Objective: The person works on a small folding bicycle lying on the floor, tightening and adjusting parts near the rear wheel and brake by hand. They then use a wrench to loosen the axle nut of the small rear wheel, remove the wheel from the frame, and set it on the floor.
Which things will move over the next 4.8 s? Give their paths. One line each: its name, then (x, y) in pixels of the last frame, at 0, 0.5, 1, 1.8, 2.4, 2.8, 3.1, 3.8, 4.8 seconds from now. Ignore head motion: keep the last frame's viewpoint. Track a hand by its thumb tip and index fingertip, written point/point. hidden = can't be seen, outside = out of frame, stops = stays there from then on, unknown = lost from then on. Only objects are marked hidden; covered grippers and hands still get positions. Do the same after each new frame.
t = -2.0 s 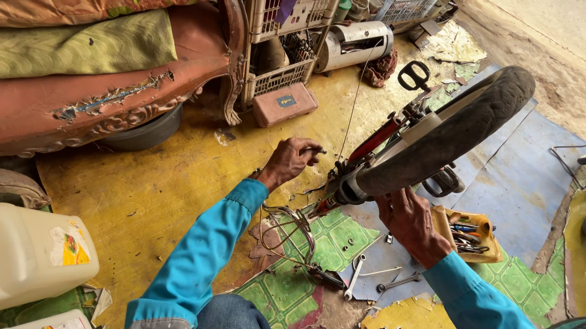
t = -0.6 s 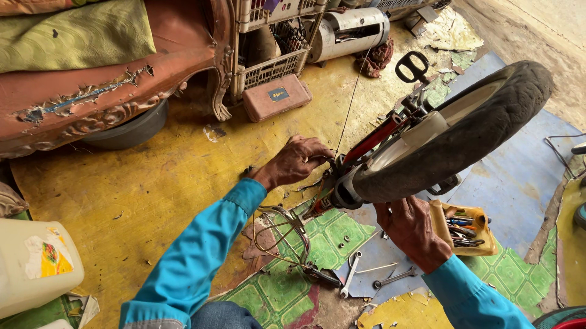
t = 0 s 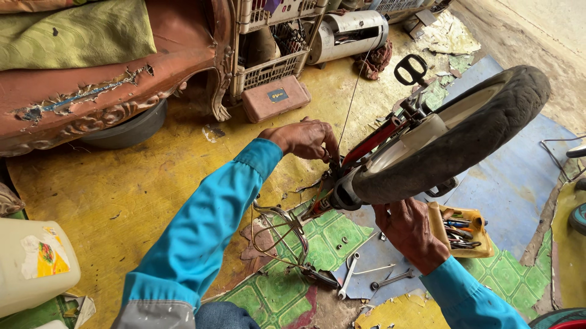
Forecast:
small white-spoked wheel with black tire: (450, 136) (452, 137) (446, 137) (435, 138) (430, 137) (416, 139) (413, 139) (419, 137) (450, 137)
small dark open-end wrench: (325, 150) (330, 160) (329, 158) (328, 162) (331, 161) (330, 156) (330, 152) (329, 143) (325, 160)
left hand: (322, 158)/(337, 161) (324, 160)/(339, 164) (321, 159)/(335, 163) (320, 162)/(330, 162) (323, 158)/(324, 163) (331, 156)/(339, 159) (330, 152)/(336, 155) (322, 144)/(333, 147) (327, 167)/(338, 161)
right hand: (375, 198)/(379, 189) (379, 200)/(379, 192) (375, 198)/(380, 196) (358, 202)/(375, 174) (369, 202)/(375, 190) (370, 201)/(367, 187) (370, 198)/(368, 179) (373, 203)/(369, 192) (372, 198)/(375, 167)

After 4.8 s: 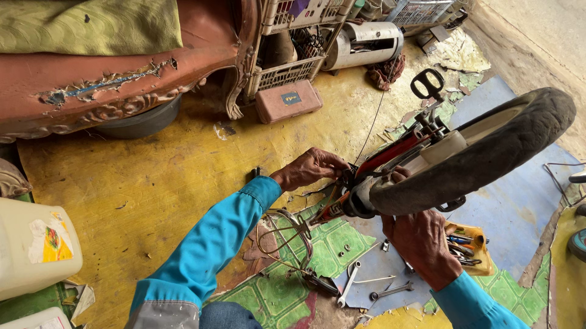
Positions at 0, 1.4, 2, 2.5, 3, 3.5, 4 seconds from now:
small dark open-end wrench: (337, 166) (337, 157) (323, 127) (330, 150) (314, 152) (335, 163) (336, 166)
left hand: (339, 173)/(350, 168) (335, 162)/(348, 166) (343, 166)/(349, 166) (326, 156)/(334, 145) (316, 156)/(312, 151) (335, 169)/(338, 164) (337, 171)/(343, 167)

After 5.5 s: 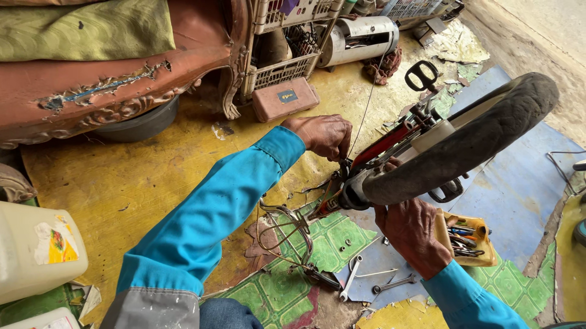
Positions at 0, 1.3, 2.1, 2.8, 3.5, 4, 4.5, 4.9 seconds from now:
small dark open-end wrench: (341, 157) (329, 151) (328, 155) (329, 153) (340, 115) (350, 110) (327, 156) (327, 155)
left hand: (333, 156)/(339, 159) (337, 161)/(341, 159) (336, 165)/(341, 161) (336, 161)/(344, 160) (350, 150)/(351, 152) (351, 146)/(352, 149) (336, 163)/(342, 162) (336, 164)/(343, 161)

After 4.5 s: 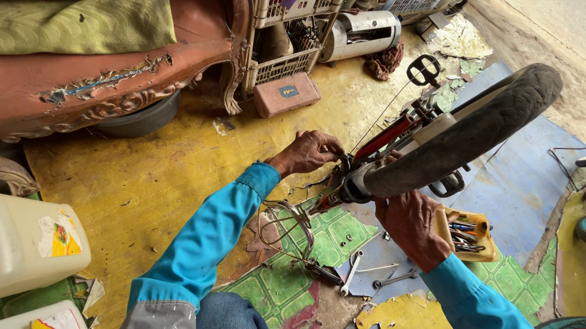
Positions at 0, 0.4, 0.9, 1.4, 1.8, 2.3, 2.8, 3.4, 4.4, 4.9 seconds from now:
small dark open-end wrench: (328, 150) (328, 150) (328, 146) (337, 148) (347, 113) (315, 107) (329, 156) (324, 165) (370, 145) (414, 126)
small red and black bicycle: (382, 143) (381, 142) (381, 142) (381, 142) (388, 138) (381, 143) (380, 144) (380, 146) (421, 185) (421, 185)
left hand: (337, 157)/(343, 156) (337, 158)/(344, 155) (337, 157)/(344, 154) (335, 152)/(349, 153) (363, 145)/(359, 151) (323, 139)/(321, 144) (341, 167)/(340, 165) (335, 170)/(332, 166) (447, 160)/(426, 115) (451, 136)/(442, 116)
right hand: (377, 191)/(384, 164) (378, 191)/(386, 162) (377, 190)/(386, 163) (377, 191)/(386, 163) (377, 191)/(386, 163) (376, 191)/(388, 163) (376, 192)/(385, 164) (377, 192)/(387, 165) (360, 193)/(379, 170) (454, 180)/(464, 163)

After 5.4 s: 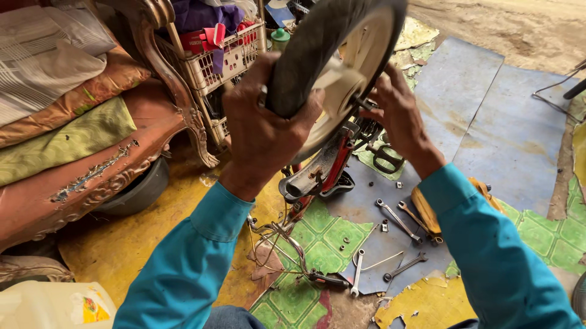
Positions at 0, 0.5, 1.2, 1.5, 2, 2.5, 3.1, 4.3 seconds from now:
small white-spoked wheel with black tire: (337, 80) (463, 109) (434, 247) (408, 255) (398, 255) (396, 253) (388, 257) (396, 252)
small dark open-end wrench: (263, 96) (396, 125) hidden hidden hidden hidden hidden hidden
left hand: (317, 89)/(295, 71) (470, 136)/(430, 108) (411, 241)/(393, 237) (395, 246)/(382, 244) (393, 246)/(375, 242) (397, 243)/(378, 239) (392, 247)/(376, 240) (387, 242)/(372, 239)
right hand: (381, 81)/(377, 62) (514, 92)/(497, 79) (463, 233)/(461, 227) (435, 245)/(438, 242) outside/(427, 324) (433, 246)/(432, 242) (403, 269)/(402, 274) (411, 267)/(412, 265)

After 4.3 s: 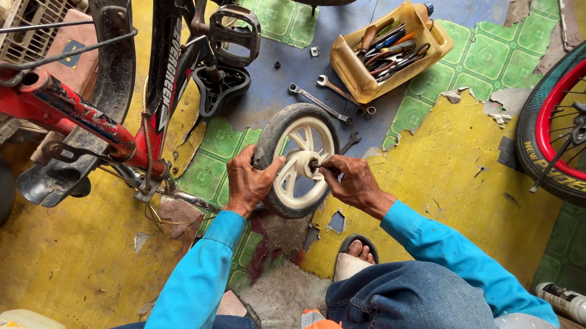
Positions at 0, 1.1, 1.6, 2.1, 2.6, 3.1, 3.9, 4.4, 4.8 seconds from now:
small white-spoked wheel with black tire: (299, 161) (348, 157) (339, 159) (305, 166) (303, 168) (302, 167) (303, 167) (324, 167) (319, 170)
small dark open-end wrench: hidden (298, 169) (313, 163) (278, 171) (276, 171) (276, 170) (276, 168) (288, 162) (282, 165)
left hand: (282, 156)/(265, 158) (304, 171)/(300, 161) (318, 168)/(316, 161) (292, 170)/(295, 167) (292, 169)/(295, 169) (291, 167)/(296, 163) (292, 167)/(292, 173) (296, 162)/(297, 173) (290, 163)/(290, 173)
right hand: (322, 171)/(324, 167) (363, 159)/(362, 159) (357, 160)/(353, 160) (330, 168)/(330, 161) (324, 172)/(323, 163) (322, 172)/(323, 166) (328, 170)/(327, 166) (339, 176)/(338, 172) (334, 179)/(334, 174)

